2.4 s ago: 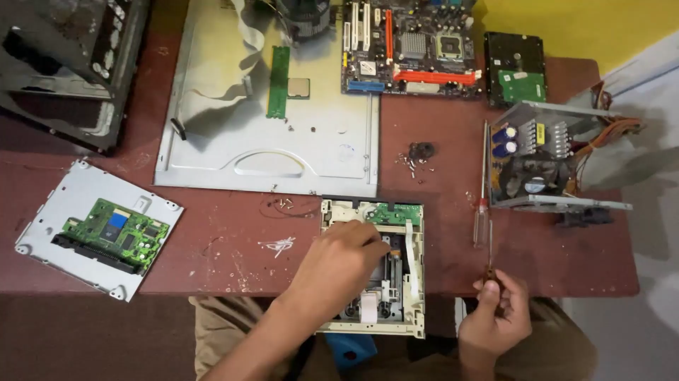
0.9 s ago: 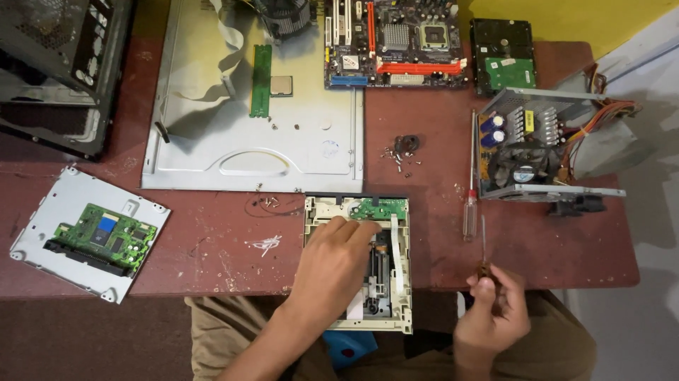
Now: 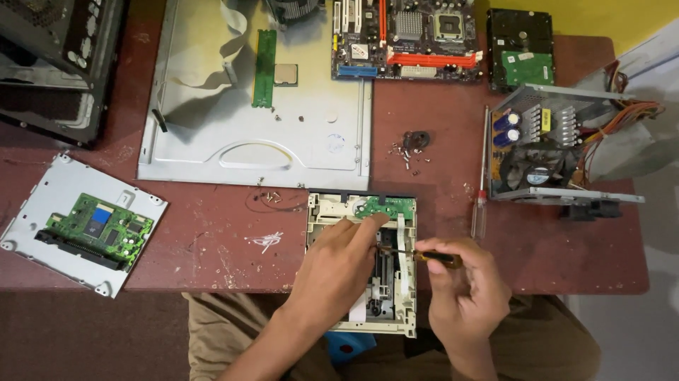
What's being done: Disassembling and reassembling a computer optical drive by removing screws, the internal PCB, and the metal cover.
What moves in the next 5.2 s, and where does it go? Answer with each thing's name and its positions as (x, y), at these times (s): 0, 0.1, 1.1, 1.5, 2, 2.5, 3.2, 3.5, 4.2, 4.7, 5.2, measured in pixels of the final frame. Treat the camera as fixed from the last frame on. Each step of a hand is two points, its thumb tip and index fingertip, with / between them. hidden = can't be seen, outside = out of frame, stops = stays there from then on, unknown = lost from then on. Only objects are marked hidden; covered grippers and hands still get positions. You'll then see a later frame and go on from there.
screwdriver with amber and black handle: (418, 254) (416, 251) (395, 239) (383, 241) (388, 244) (389, 230) (388, 237) (393, 237) (388, 238) (383, 236) hidden
left hand: (353, 248)/(382, 224) (356, 246)/(382, 222) (377, 247)/(359, 254) (368, 242)/(373, 245) (389, 253)/(378, 256) (384, 243)/(371, 253) (387, 248)/(357, 260) (383, 248)/(358, 262) (377, 244)/(350, 259) (381, 244)/(360, 253) (374, 252)/(384, 248)
right hand: (430, 260)/(438, 248) (428, 259)/(434, 246) (372, 244)/(396, 233) (387, 251)/(366, 228) (387, 253)/(364, 232) (373, 244)/(387, 217) (402, 252)/(395, 241) (397, 249)/(417, 241) (399, 249)/(417, 244) (390, 248)/(397, 227) (380, 233)/(427, 243)

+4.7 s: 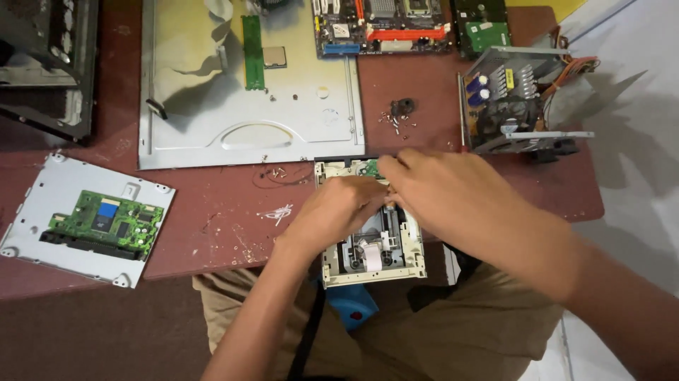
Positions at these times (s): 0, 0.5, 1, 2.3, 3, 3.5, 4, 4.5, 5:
screwdriver with amber and black handle: (389, 189) hidden hidden (512, 268) (510, 272) (508, 272) (508, 274) (521, 273) (424, 227)
left hand: (387, 198)/(369, 210) (381, 207)/(389, 202) (378, 206)/(388, 200) (254, 179)/(257, 175) (323, 211)/(337, 218) (322, 212)/(337, 222) (329, 213)/(342, 219) (327, 206)/(341, 217) (346, 212)/(341, 216)
right hand: (396, 199)/(400, 180) (387, 186)/(427, 190) (382, 179)/(425, 187) (548, 275)/(511, 295) (547, 277)/(511, 294) (544, 279)/(511, 298) (540, 283)/(510, 292) (554, 294)/(546, 280) (444, 234)/(443, 219)

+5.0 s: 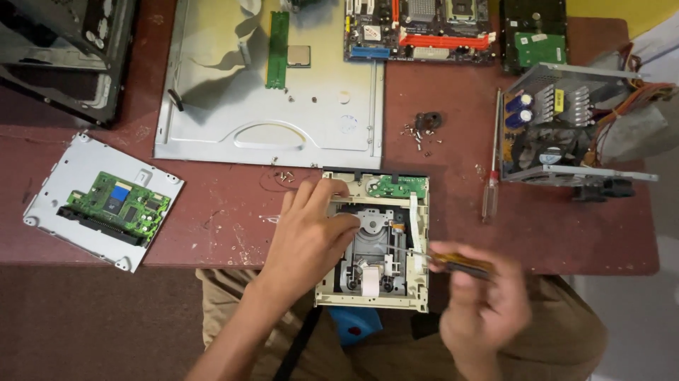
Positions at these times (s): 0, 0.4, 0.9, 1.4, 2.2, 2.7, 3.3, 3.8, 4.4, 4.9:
screwdriver with amber and black handle: (437, 258) (399, 238) (379, 230) (369, 215) (378, 219) (374, 227) (378, 224) hidden hidden hidden
left hand: (357, 226)/(351, 229) (358, 229)/(353, 229) (349, 228)/(358, 223) (364, 224)/(362, 236) (369, 233)/(366, 233) (375, 236)/(386, 237) (379, 236)/(398, 233) (380, 237)/(389, 235) (383, 237)/(384, 235) (374, 222)/(378, 228)
right hand: (458, 270)/(460, 252) (408, 250)/(411, 228) (371, 230)/(378, 222) (362, 231)/(360, 188) (360, 225)/(397, 227) (376, 241)/(368, 222) (389, 240)/(367, 217) (362, 211)/(413, 234) (364, 225)/(398, 215) (402, 229)/(384, 218)

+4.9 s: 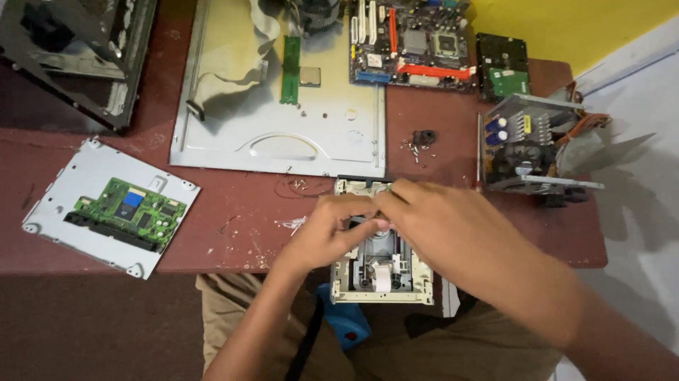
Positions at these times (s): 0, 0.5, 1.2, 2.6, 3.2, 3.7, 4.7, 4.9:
small metal screw: hidden hidden hidden hidden (305, 183) (389, 211) hidden hidden
left hand: (388, 222)/(390, 227) (392, 229)/(390, 229) (381, 223)/(387, 237) (290, 182)/(294, 177) (299, 187)/(303, 181) (382, 214)/(384, 216) (369, 208)/(373, 217) (371, 212)/(377, 218)
right hand: (411, 228)/(395, 218) (369, 218)/(416, 236) (407, 225)/(393, 220) (527, 321)/(515, 349) (519, 321)/(498, 339) (521, 322)/(497, 342) (521, 324)/(496, 344) (526, 326)/(504, 337)

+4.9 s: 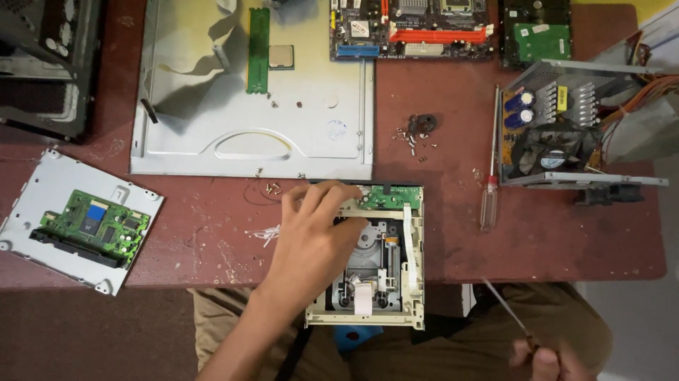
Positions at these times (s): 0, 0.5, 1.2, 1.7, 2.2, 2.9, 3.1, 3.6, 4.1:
screwdriver with amber and black handle: (526, 332) (473, 282) (398, 241) (390, 237) (385, 228) (371, 219) (375, 217) (374, 220) (366, 226)
left hand: (350, 223)/(355, 232) (350, 220)/(352, 230) (354, 225)/(348, 232) (355, 227)/(347, 235) (351, 234)/(351, 231) (365, 225)/(369, 230) (361, 227)/(371, 228) (362, 227)/(372, 228) (368, 230)/(369, 237)
right hand: (547, 350)/(521, 355) (482, 292)/(488, 275) (408, 248)/(405, 235) (386, 237)/(392, 231) (359, 228)/(394, 235) (380, 232)/(361, 201) (374, 233)/(379, 213) (373, 232)/(371, 211) (368, 234)/(356, 213)

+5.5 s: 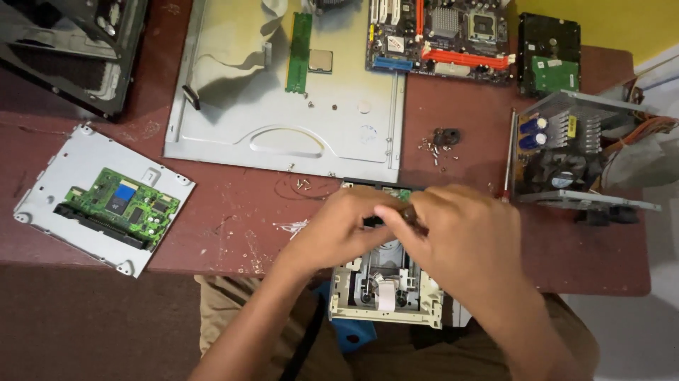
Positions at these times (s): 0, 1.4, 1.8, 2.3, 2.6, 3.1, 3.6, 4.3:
screwdriver with amber and black handle: (406, 215) hidden hidden hidden (586, 271) (508, 312) (481, 237) (436, 224)
left hand: (404, 224)/(398, 232) (396, 226)/(393, 229) (390, 224)/(392, 230) (394, 227)/(397, 229) (386, 260)/(386, 244) (389, 264)/(384, 234) (400, 255)/(410, 234) (399, 235)/(399, 234)
right hand: (382, 213)/(428, 224) (455, 242)/(402, 218) (425, 225)/(421, 236) (402, 217)/(430, 222) (589, 273)/(578, 313) (523, 323)/(495, 320) (457, 240)/(461, 230) (416, 223)/(415, 218)

